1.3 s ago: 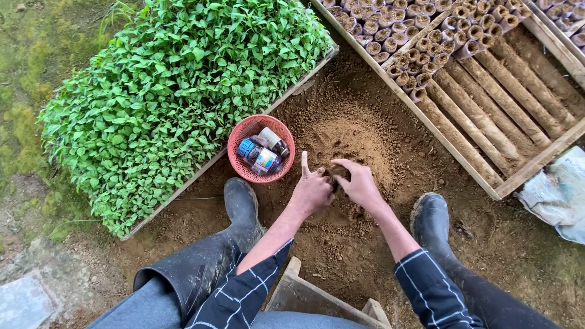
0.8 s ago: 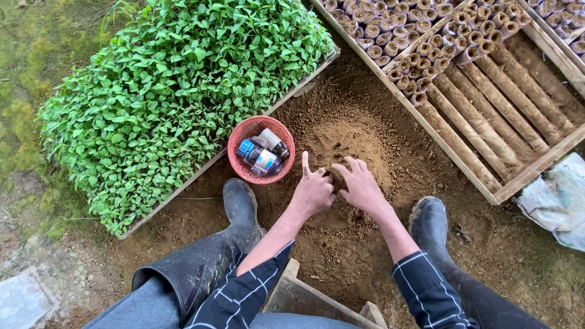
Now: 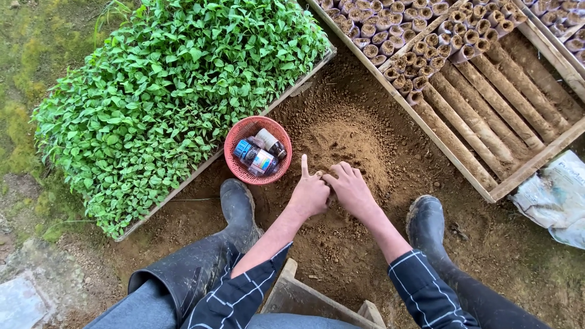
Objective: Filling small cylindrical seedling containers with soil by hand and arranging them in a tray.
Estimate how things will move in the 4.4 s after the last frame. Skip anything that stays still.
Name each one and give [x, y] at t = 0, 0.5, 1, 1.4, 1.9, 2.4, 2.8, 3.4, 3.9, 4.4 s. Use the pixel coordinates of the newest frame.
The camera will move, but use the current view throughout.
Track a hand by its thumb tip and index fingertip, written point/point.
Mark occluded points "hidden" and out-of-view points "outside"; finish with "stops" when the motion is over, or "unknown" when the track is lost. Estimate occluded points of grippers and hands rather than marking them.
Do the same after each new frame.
small cylindrical seedling container: [323, 177] [324, 177] [317, 179] [305, 180] [314, 176] [318, 173] [318, 174] [307, 175] [323, 172] [324, 172]
left hand: [328, 198]/[325, 189] [317, 168]/[319, 172] [312, 168]/[321, 172] [299, 170]/[304, 170] [312, 165]/[319, 170] [314, 165]/[324, 168] [311, 168]/[319, 172] [298, 168]/[306, 168] [319, 162]/[327, 164] [319, 165]/[331, 167]
right hand: [337, 186]/[328, 178] [333, 181]/[333, 178] [319, 187]/[319, 185] [328, 181]/[320, 173] [313, 182]/[312, 168] [315, 190]/[315, 169] [316, 189]/[315, 169] [335, 171]/[329, 168] [327, 180]/[327, 159] [323, 182]/[322, 164]

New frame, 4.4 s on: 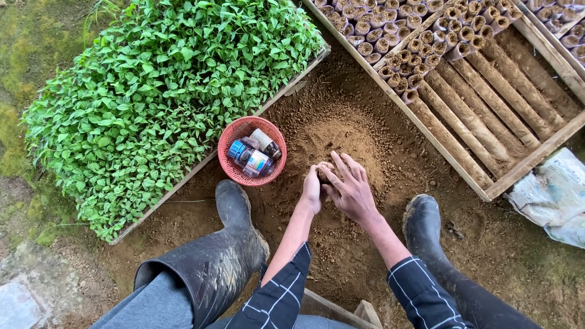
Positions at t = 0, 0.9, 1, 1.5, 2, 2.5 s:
small cylindrical seedling container: [324, 173] [322, 172] [322, 173] [322, 169] [322, 177] [408, 152]
left hand: [319, 165]/[331, 167] [316, 165]/[325, 168] [316, 166]/[325, 168] [315, 165]/[327, 164] [312, 164]/[335, 166] [350, 221]/[302, 205]
right hand: [322, 183]/[321, 165] [322, 186]/[321, 172] [321, 186]/[322, 173] [323, 180]/[326, 172] [328, 190]/[322, 171] [402, 158]/[399, 154]

